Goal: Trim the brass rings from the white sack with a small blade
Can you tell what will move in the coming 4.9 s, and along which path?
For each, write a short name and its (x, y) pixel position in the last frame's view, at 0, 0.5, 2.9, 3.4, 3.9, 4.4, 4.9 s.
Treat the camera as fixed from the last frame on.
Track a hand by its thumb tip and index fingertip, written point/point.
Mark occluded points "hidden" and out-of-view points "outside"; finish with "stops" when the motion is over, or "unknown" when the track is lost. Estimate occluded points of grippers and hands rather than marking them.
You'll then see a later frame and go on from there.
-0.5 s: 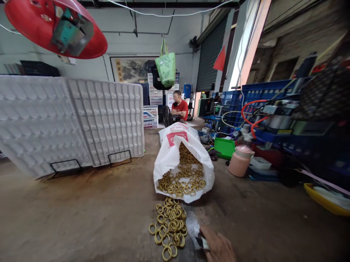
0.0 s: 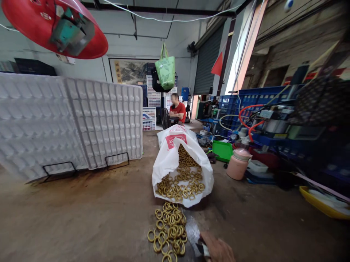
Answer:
small blade with white wrapped handle: (204, 249) (201, 252) (179, 231) (178, 232) (179, 228) (182, 227) (183, 247)
right hand: (213, 252)/(198, 235) (193, 252)/(192, 227) (186, 240)/(176, 223) (187, 239)/(175, 221) (183, 231)/(176, 220) (180, 225)/(177, 218) (178, 247)/(179, 237)

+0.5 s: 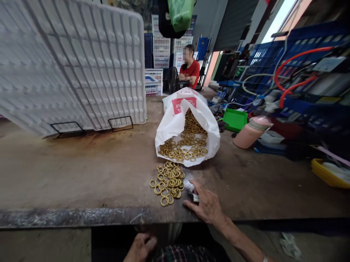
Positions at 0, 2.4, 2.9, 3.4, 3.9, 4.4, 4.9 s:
small blade with white wrapped handle: (195, 197) (177, 182) (177, 183) (178, 180) (180, 180) (180, 193) (179, 191)
right hand: (187, 197)/(189, 181) (183, 188)/(175, 177) (183, 188)/(174, 175) (181, 182)/(176, 175) (179, 179)/(176, 173) (175, 192)/(177, 187) (179, 193)/(179, 189)

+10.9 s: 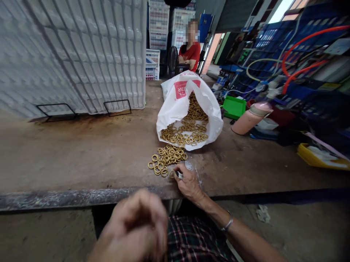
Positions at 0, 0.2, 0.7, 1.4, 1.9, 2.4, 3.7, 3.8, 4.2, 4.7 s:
small blade with white wrapped handle: (179, 175) (174, 179) (166, 184) (167, 185) (167, 184) (166, 190) (167, 175) (168, 175) (164, 181) (163, 180)
brass ring: (173, 175) (164, 179) (157, 186) (158, 190) (159, 191) (156, 191) (146, 203) (147, 201) hidden hidden
brass ring: hidden hidden (164, 171) (164, 171) (164, 171) (164, 171) (163, 175) (163, 177) (152, 186) (152, 188)
right hand: (176, 174)/(173, 172) (167, 177)/(166, 176) (158, 183)/(159, 185) (158, 185)/(157, 188) (160, 182)/(159, 190) (168, 191)/(162, 191) (170, 175)/(166, 172) (168, 177)/(164, 174) (157, 181)/(157, 185) (157, 180)/(156, 186)

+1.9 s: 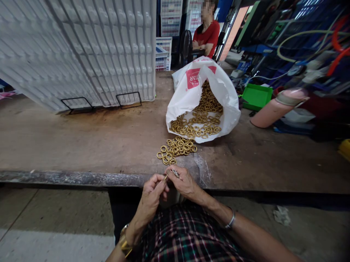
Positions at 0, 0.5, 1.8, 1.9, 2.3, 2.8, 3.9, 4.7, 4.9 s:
small blade with white wrapped handle: (175, 173) (173, 179) (175, 165) (177, 166) (172, 171) (171, 170) (169, 148) (161, 151) (161, 167)
brass ring: (166, 178) (164, 178) (155, 188) (156, 187) hidden hidden (154, 191) (148, 181) hidden
brass ring: (173, 162) (173, 162) (171, 165) (171, 166) (160, 173) (160, 175) (154, 178) hidden hidden
brass ring: (166, 160) (166, 160) (166, 160) (166, 160) (166, 160) (166, 160) (166, 160) (164, 161) (156, 168)
left hand: (166, 180)/(167, 185) (164, 177)/(164, 185) (156, 174)/(157, 182) (158, 173)/(158, 178) (161, 173)/(162, 178) (161, 175)/(163, 180) (157, 173)/(158, 180) (151, 167)/(152, 169) (153, 166)/(154, 168)
right hand: (167, 171)/(167, 178) (175, 180)/(170, 180) (178, 166)/(174, 163) (176, 167)/(173, 165) (164, 170)/(165, 173) (165, 169)/(164, 174) (171, 151)/(169, 147) (165, 153)/(161, 149) (160, 167)/(157, 166)

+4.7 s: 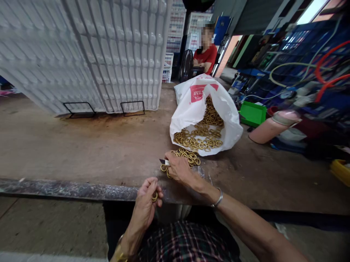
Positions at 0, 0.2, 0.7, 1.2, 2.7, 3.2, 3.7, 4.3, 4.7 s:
small blade with white wrapped handle: (166, 162) (166, 180) (170, 178) (170, 180) (173, 177) (163, 167) (165, 170) (165, 176) (167, 182)
brass ring: (169, 173) (161, 181) (161, 187) (161, 188) (160, 192) (155, 193) hidden hidden hidden
brass ring: (164, 168) (164, 168) (164, 168) (164, 168) (164, 168) (162, 172) (160, 176) (159, 187) (158, 187)
left hand: (158, 180)/(157, 183) (160, 180)/(159, 181) (160, 185)/(161, 190) (162, 186)/(162, 192) (158, 193)/(158, 200) (157, 191)/(156, 188) (155, 184)/(153, 183) (157, 187)/(160, 186) (155, 189)/(157, 189)
right hand: (170, 165)/(166, 161) (165, 180)/(162, 179) (164, 180)/(167, 191) (161, 183)/(163, 187) (178, 180)/(173, 176) (164, 170)/(165, 165) (163, 174)/(162, 175) (160, 187)/(160, 189) (160, 182)/(164, 191)

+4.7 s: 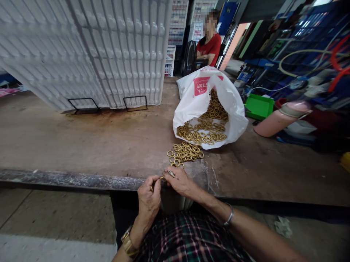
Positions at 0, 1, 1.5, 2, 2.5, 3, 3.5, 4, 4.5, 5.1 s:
small blade with white wrapped handle: (171, 173) (174, 175) (168, 182) (167, 178) (171, 152) (166, 151) (166, 158) (171, 168) (173, 171) (175, 172)
brass ring: (162, 178) (165, 180) (163, 183) (163, 183) (154, 192) hidden hidden hidden hidden hidden
brass ring: (170, 154) (170, 154) (170, 154) (170, 154) (167, 156) (165, 158) (162, 160) (162, 174) (164, 177) (167, 180)
left hand: (159, 180)/(161, 180) (163, 180)/(164, 188) (164, 179)/(164, 187) (166, 184)/(165, 194) (156, 180)/(157, 184) (154, 179)/(154, 182) (152, 173)/(154, 174) (159, 174)/(160, 182) (164, 176)/(164, 178) (167, 179)/(167, 184)
right hand: (164, 174)/(168, 182) (169, 175)/(168, 181) (173, 183)/(167, 181) (173, 183)/(168, 180) (174, 154)/(174, 152) (170, 152)/(169, 151) (167, 160)/(164, 158) (163, 168)/(164, 174) (165, 174)/(165, 178) (168, 174)/(168, 180)

